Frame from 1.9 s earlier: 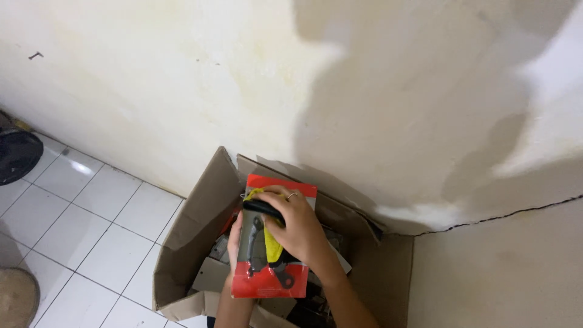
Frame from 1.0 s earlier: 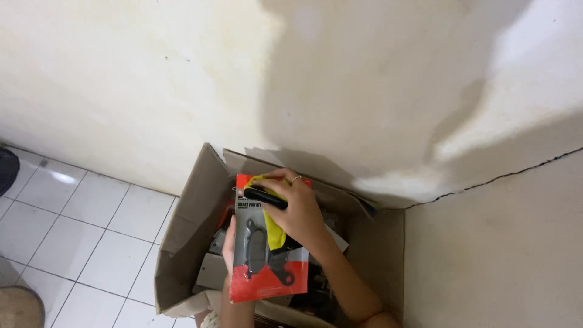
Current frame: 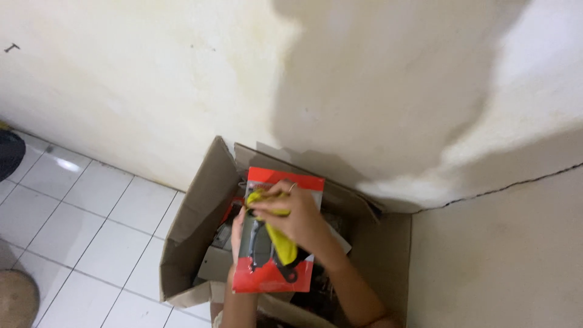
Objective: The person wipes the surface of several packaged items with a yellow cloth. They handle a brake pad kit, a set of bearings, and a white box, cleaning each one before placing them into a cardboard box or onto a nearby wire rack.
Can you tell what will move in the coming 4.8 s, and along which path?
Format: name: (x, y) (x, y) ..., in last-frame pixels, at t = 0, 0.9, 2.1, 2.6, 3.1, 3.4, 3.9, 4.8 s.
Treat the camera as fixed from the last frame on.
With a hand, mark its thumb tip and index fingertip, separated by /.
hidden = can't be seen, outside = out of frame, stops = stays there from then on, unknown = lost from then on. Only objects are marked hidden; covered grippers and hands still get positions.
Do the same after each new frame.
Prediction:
red and grey brake pad kit package: (278, 231) (276, 240) (263, 239) (252, 239) (267, 252) (264, 240) (274, 242) (243, 218)
yellow and black cloth: (276, 230) (296, 217) (321, 235) (325, 229) (298, 215) (324, 231) (291, 231) (304, 277)
left hand: (243, 210)/(258, 200) (246, 217)/(262, 215) (221, 217)/(233, 214) (214, 218)/(222, 219) (244, 221)/(255, 221) (235, 215)/(245, 216) (237, 215)/(254, 214) (202, 218)/(228, 196)
right hand: (259, 214)/(255, 201) (280, 194)/(282, 184) (294, 221)/(292, 211) (295, 213)/(295, 202) (278, 203)/(279, 194) (290, 212)/(289, 203) (267, 217)/(269, 210) (264, 273)/(266, 269)

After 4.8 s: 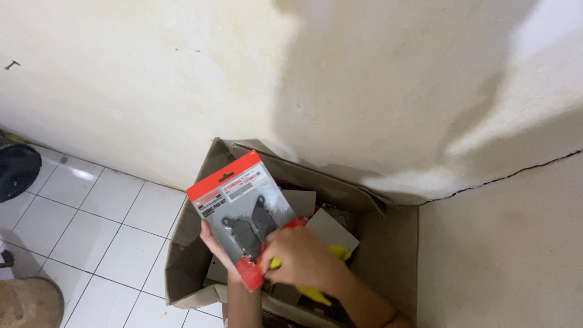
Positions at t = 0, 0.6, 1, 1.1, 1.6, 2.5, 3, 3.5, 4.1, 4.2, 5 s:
red and grey brake pad kit package: (245, 219) (265, 229) (267, 233) (262, 232) (258, 217) (264, 207) (280, 213) (267, 198) (281, 200) (271, 198) (253, 198)
yellow and black cloth: (308, 275) (303, 229) (294, 211) (281, 206) (272, 181) (285, 167) (278, 176) (283, 204) (281, 208) (272, 219) (290, 181)
left hand: (203, 221)/(228, 197) (217, 217)/(245, 198) (225, 219)/(246, 205) (226, 221)/(243, 207) (213, 199)/(243, 187) (228, 185)/(267, 179) (257, 187)/(274, 175) (235, 186)/(260, 186) (246, 186)/(274, 187) (236, 187)/(271, 187) (205, 183)/(246, 171)
right hand: (267, 273)/(269, 269) (283, 215)/(284, 210) (275, 203)/(277, 191) (258, 207)/(258, 187) (258, 192)/(260, 158) (264, 162)/(263, 152) (260, 168)/(262, 152) (260, 196)/(259, 188) (254, 202)/(258, 197) (246, 222)/(253, 216) (279, 191)/(293, 162)

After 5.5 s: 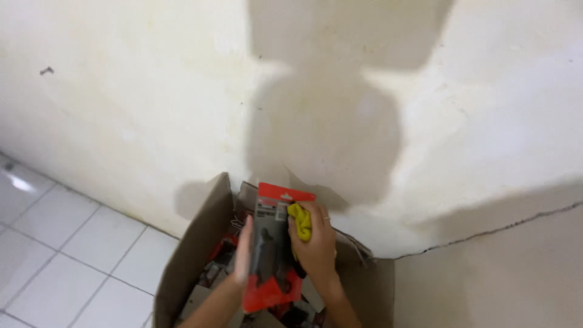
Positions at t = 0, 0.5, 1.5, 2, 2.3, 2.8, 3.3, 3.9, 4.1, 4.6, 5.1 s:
red and grey brake pad kit package: (276, 246) (246, 262) (217, 242) outside outside hidden hidden hidden hidden hidden hidden
yellow and black cloth: (299, 224) (276, 222) (211, 317) outside stops
left hand: (248, 216)/(279, 218) (231, 226)/(254, 232) (186, 212)/(220, 209) unknown
right hand: (286, 220)/(295, 204) (268, 203)/(275, 193) (194, 312)/(204, 306) outside outside unknown

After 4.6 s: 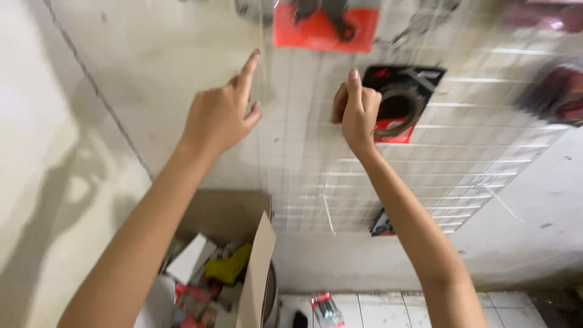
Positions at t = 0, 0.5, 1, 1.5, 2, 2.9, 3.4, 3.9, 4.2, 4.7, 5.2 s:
yellow and black cloth: (229, 264) (229, 264) (201, 270) (189, 256) (212, 264) (188, 272) (129, 257) (155, 259) (153, 262) (171, 293) (156, 294)
orange and black bearing set package with white back: (189, 259) (189, 259) (189, 259) (189, 259) (189, 259) (189, 259) (189, 259) (189, 259) (52, 279) (44, 313) outside
small grey blister pack with white back: hidden outside outside outside outside outside (157, 316) (141, 326) outside outside hidden
left hand: (253, 104)/(254, 54) (131, 182)/(137, 180) outside/(127, 324) (103, 322)/(103, 309) outside/(67, 322) outside (108, 321)/(111, 325) outside outside outside outside
right hand: (355, 73)/(339, 111) (194, 201)/(221, 203) (192, 276)/(175, 271) (160, 263)/(162, 261) (188, 275)/(175, 277) (190, 313)/(182, 312) (146, 294)/(143, 294) (144, 287)/(116, 292) (130, 293)/(101, 287) (132, 298)/(136, 288) (141, 277)/(129, 283)

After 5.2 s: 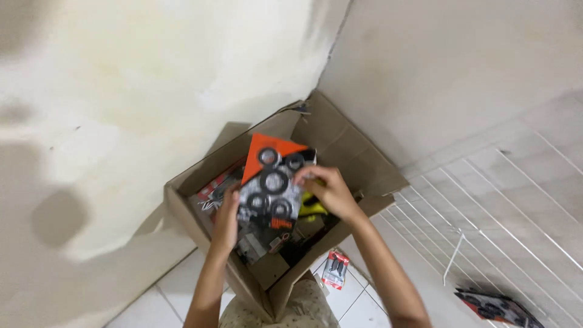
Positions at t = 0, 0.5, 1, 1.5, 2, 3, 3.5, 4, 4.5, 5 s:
yellow and black cloth: (310, 206) (310, 206) (294, 203) (280, 196) (281, 205) (286, 195) (286, 195) (285, 196) (277, 196) (274, 212)
orange and black bearing set package with white back: (274, 181) (258, 220) (250, 206) (257, 202) (253, 206) (258, 212) (261, 220) (258, 213) (258, 219) (252, 211)
left hand: (234, 194)/(234, 182) (242, 215)/(249, 203) (229, 204)/(237, 195) (245, 206)/(246, 194) (241, 203)/(240, 189) (242, 206)/(246, 191) (254, 217)/(250, 195) (245, 215)/(244, 189) (234, 216)/(248, 192) (223, 214)/(243, 191)
right hand: (304, 185)/(296, 184) (292, 198)/(282, 194) (295, 193)/(291, 183) (270, 200)/(273, 188) (275, 212)/(270, 198) (268, 205)/(265, 194) (264, 209)/(260, 198) (257, 207)/(255, 191) (259, 197)/(256, 183) (249, 226)/(242, 212)

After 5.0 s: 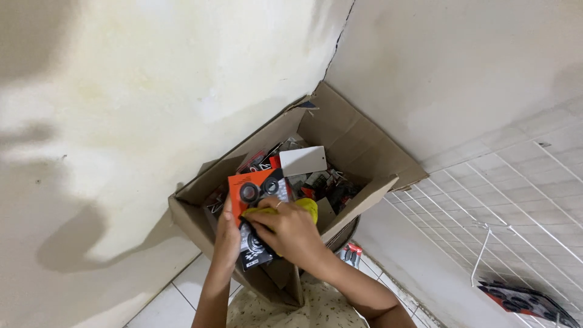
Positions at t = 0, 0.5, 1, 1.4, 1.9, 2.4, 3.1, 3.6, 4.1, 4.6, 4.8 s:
yellow and black cloth: (284, 211) (284, 232) (285, 245) (282, 235) (277, 251) (290, 241) (262, 220) (284, 223) (278, 233) (273, 238) (278, 240)
orange and black bearing set package with white back: (262, 216) (261, 208) (254, 206) (254, 206) (252, 207) (254, 212) (250, 210) (254, 213) (248, 209) (239, 206) (237, 206)
left hand: (229, 215)/(248, 187) (230, 206)/(237, 183) (229, 200)/(232, 186) (230, 200)/(233, 189) (229, 202)/(230, 191) (232, 203)/(234, 191) (231, 202)/(232, 195) (230, 204)/(231, 191) (227, 204)/(228, 193) (214, 205)/(215, 194) (209, 206)/(206, 192)
right hand: (257, 227)/(249, 213) (266, 245)/(254, 221) (276, 263)/(258, 247) (276, 249)/(266, 232) (273, 259)/(264, 234) (288, 234)/(282, 218) (263, 236)/(255, 205) (284, 218)/(267, 196) (280, 230)/(269, 209) (272, 251)/(257, 220) (280, 253)/(264, 225)

